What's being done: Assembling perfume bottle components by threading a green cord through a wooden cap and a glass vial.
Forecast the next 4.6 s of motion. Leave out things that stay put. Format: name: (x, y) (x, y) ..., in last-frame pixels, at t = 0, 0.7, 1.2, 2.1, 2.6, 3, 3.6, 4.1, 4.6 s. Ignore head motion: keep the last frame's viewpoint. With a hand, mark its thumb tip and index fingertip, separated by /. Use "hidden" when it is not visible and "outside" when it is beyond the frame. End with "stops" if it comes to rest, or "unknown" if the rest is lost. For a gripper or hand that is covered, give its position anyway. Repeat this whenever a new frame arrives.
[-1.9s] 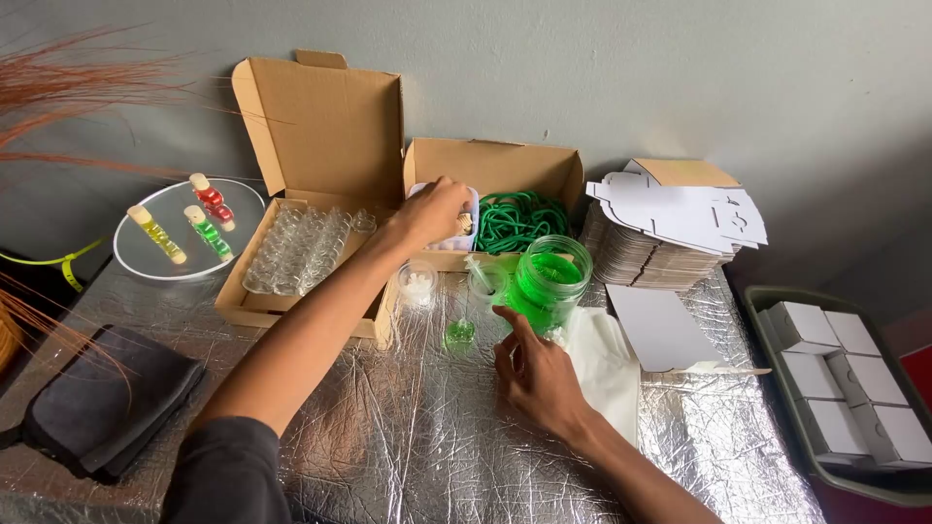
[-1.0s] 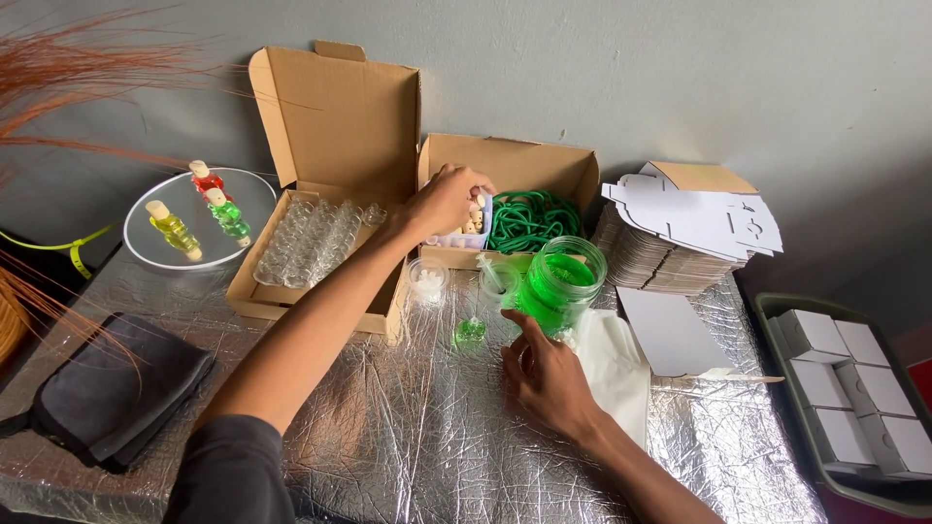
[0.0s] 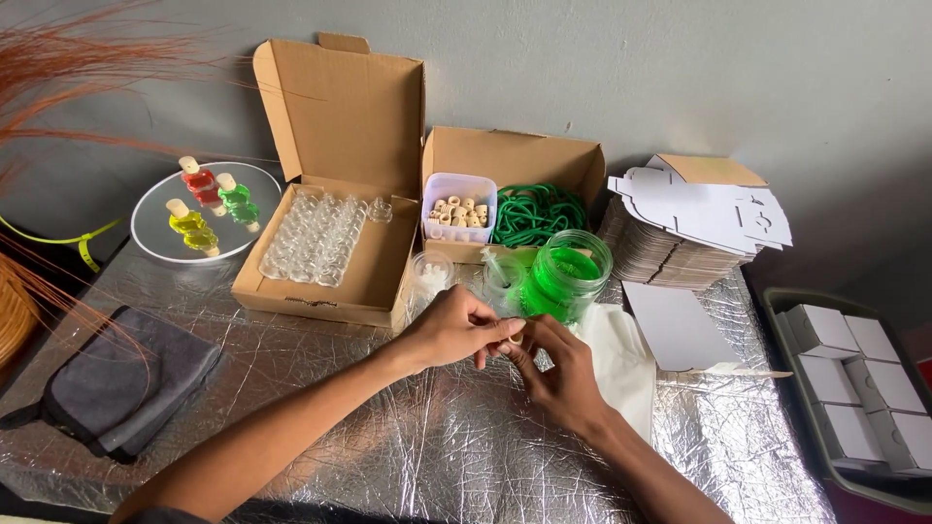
wooden bottle cap: (515, 336) (492, 376) hidden hidden hidden hidden hidden hidden (496, 383)
small wooden bead: hidden hidden hidden hidden hidden hidden hidden (480, 202) (451, 340)
left hand: (518, 329)/(508, 347) (424, 192)/(454, 195) (430, 209)/(441, 219) (474, 211)/(473, 202) (474, 211)/(476, 219) (468, 200)/(475, 202) (488, 219)/(475, 209) (470, 194)/(479, 196) (453, 350)/(453, 360)
right hand: (506, 350)/(509, 339) (504, 399)/(481, 380) (480, 377)/(494, 359) (480, 374)/(505, 376) (480, 374)/(488, 358) (480, 375)/(486, 358) (481, 374)/(484, 358) (485, 372)/(486, 359) (516, 333)/(519, 337)

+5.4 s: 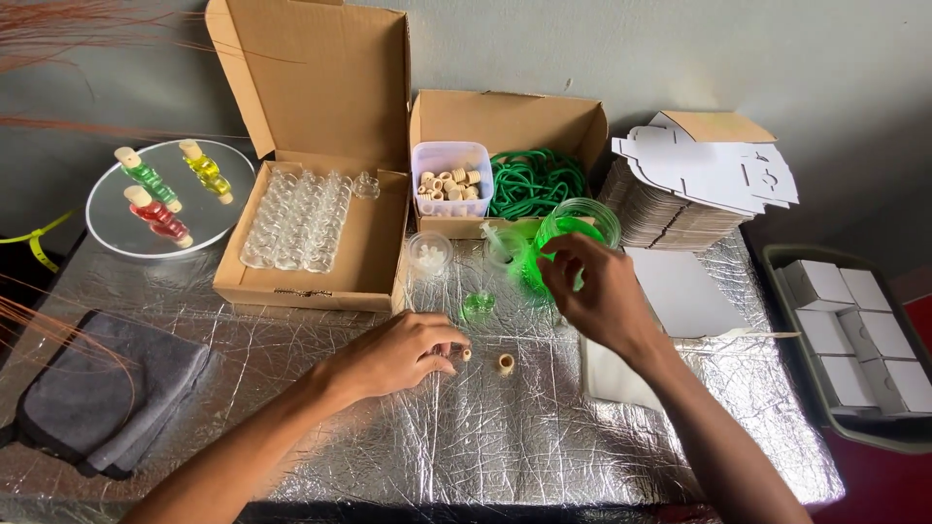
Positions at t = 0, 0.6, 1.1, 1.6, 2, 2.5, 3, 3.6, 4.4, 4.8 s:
wooden bottle cap: (505, 364) (505, 364) (505, 364) (505, 364) (505, 364) (505, 364) (505, 364) (505, 364) (509, 361) (486, 337)
green cord: hidden hidden hidden (562, 125) (537, 173) (542, 223) (486, 256) (532, 400) (521, 417) (514, 415)
left hand: (454, 366)/(465, 350) (491, 221)/(505, 214) (512, 146)/(522, 152) (551, 90)/(549, 98) (512, 143)/(522, 138) (510, 216)/(524, 200) (437, 257)/(436, 237) (481, 407)/(483, 400) (506, 370)/(518, 343) (489, 344)/(503, 333)
right hand: (539, 267)/(540, 255) (508, 371)/(499, 333) (530, 334)/(534, 333) (536, 315)/(542, 281) (534, 307)/(560, 246) (490, 284)/(487, 264) (564, 305)/(539, 283) (551, 347)/(533, 348) (534, 346)/(522, 347) (517, 325)/(510, 316)

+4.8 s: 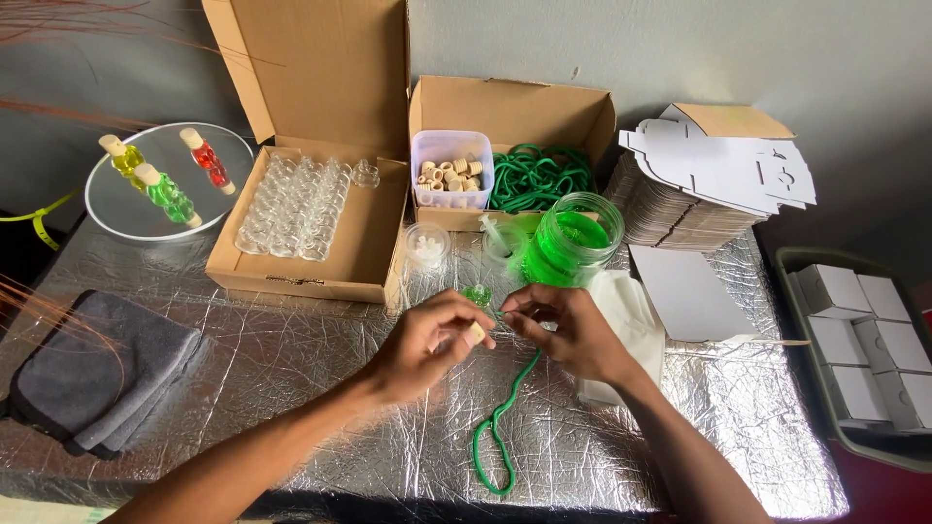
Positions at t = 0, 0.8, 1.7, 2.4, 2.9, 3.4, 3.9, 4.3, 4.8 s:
wooden bottle cap: (475, 333) hidden (421, 320) (428, 335) (415, 322) (435, 300) (456, 312) (460, 332) (450, 329)
green cord: (498, 415) (491, 407) (508, 401) (531, 405) (549, 390) (551, 386) (564, 408) (567, 413) (557, 436)
left hand: (476, 341)/(492, 329) (471, 324)/(473, 343) (465, 320)/(471, 333) (474, 333)/(480, 343) (459, 320)/(467, 333) (437, 311)/(467, 276) (461, 327)/(452, 307) (463, 348)/(456, 323) (467, 356)/(447, 319)
right hand: (505, 322)/(500, 312) (483, 326)/(480, 319) (507, 318)/(502, 306) (486, 336)/(481, 335) (517, 305)/(516, 315) (516, 298)/(512, 302) (496, 321)/(495, 311) (500, 320)/(504, 319) (484, 344)/(493, 357)

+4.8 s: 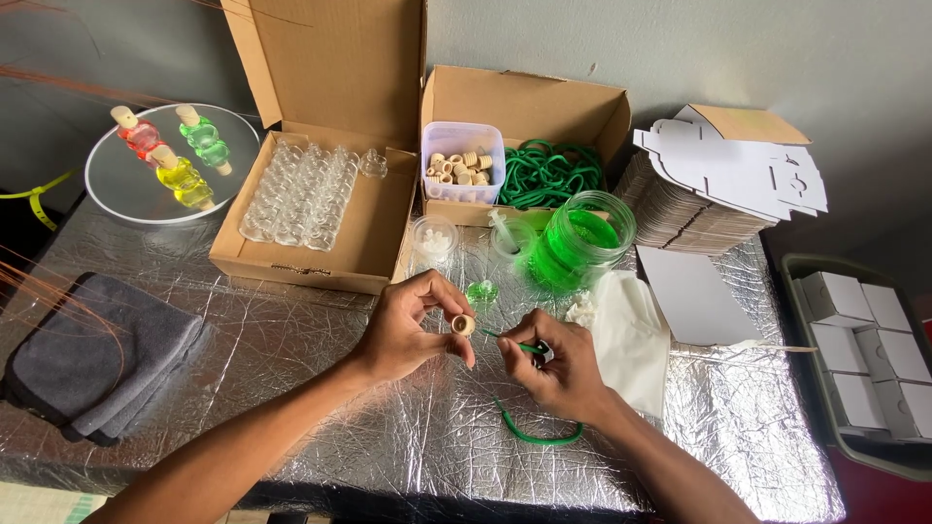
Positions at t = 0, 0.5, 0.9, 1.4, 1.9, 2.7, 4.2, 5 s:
wooden bottle cap: (462, 325) (465, 330) (472, 340) (474, 335) (476, 337) (481, 348) (484, 339) (487, 342)
green cord: (568, 437) (566, 437) (566, 441) (576, 441) (570, 430) (565, 425) (541, 419) (544, 413)
left hand: (479, 353)/(459, 315) (481, 358)/(460, 319) (484, 361)/(465, 329) (481, 348)/(466, 328) (477, 345)/(467, 336) (466, 334)/(469, 345) (470, 323)/(479, 320) (477, 323)/(490, 327)
right hand: (496, 341)/(505, 355) (490, 345)/(499, 359) (485, 349)/(493, 361) (487, 344)/(489, 351) (484, 348)/(474, 337) (483, 357)/(472, 352) (484, 344)/(471, 345) (486, 349)/(477, 353)

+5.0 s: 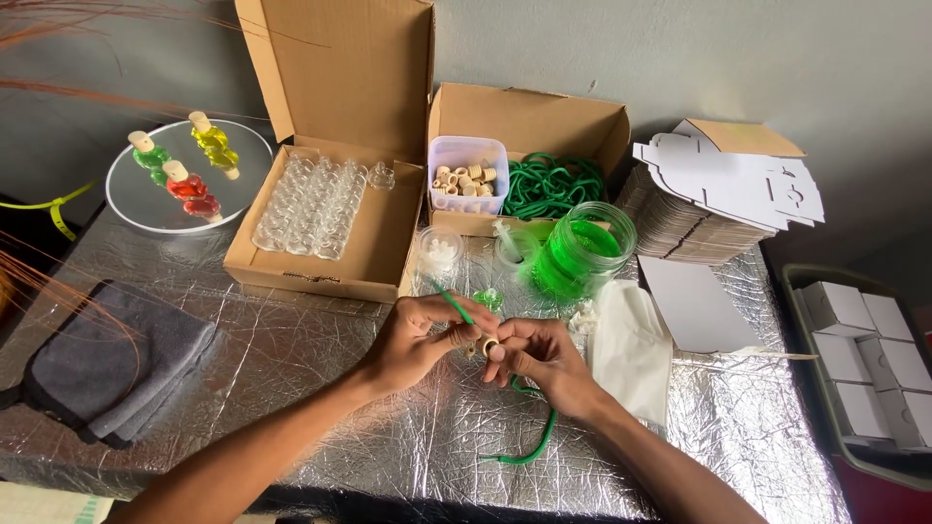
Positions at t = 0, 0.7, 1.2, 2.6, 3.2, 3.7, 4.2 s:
wooden bottle cap: (491, 346) (485, 353) (493, 342) (492, 339) (479, 373) (482, 353) (489, 338)
green cord: (548, 415) (458, 331) (468, 311) (452, 314) (444, 344) (443, 327) (506, 350)
left hand: (482, 327)/(494, 331) (449, 282)/(465, 297) (491, 332)/(493, 326) (482, 345)/(473, 334) (408, 253)/(431, 265) (393, 239)/(417, 243) (484, 335)/(462, 327)
right hand: (491, 353)/(482, 357) (486, 357)/(481, 367) (493, 347)/(489, 359) (489, 350)/(485, 348) (474, 380)/(482, 388) (482, 359)/(482, 366) (477, 360)/(490, 349)

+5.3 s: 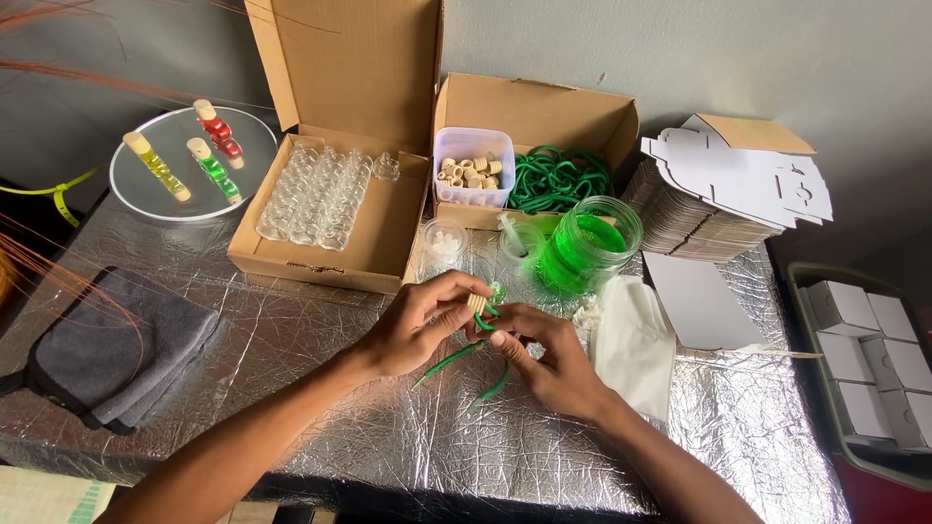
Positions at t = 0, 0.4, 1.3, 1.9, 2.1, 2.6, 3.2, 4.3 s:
wooden bottle cap: (476, 303) (470, 298) (462, 297) (460, 286) (461, 289) (452, 280) (421, 252) (393, 229)
green cord: (484, 326) (472, 333) (497, 305) (493, 316) (493, 321) (487, 307) (461, 301) (447, 279)
left hand: (473, 310)/(495, 296) (458, 291)/(483, 288) (455, 296)/(475, 289) (453, 288)/(467, 279) (455, 293)/(467, 287) (444, 276)/(465, 276) (410, 248)/(434, 247) (378, 226)/(400, 216)
right hand: (488, 332)/(476, 335) (500, 336)/(479, 334) (528, 324)/(515, 337) (488, 384)/(485, 406) (488, 398)/(486, 414) (501, 343)/(463, 373) (487, 372)/(496, 417) (516, 344)/(497, 367)

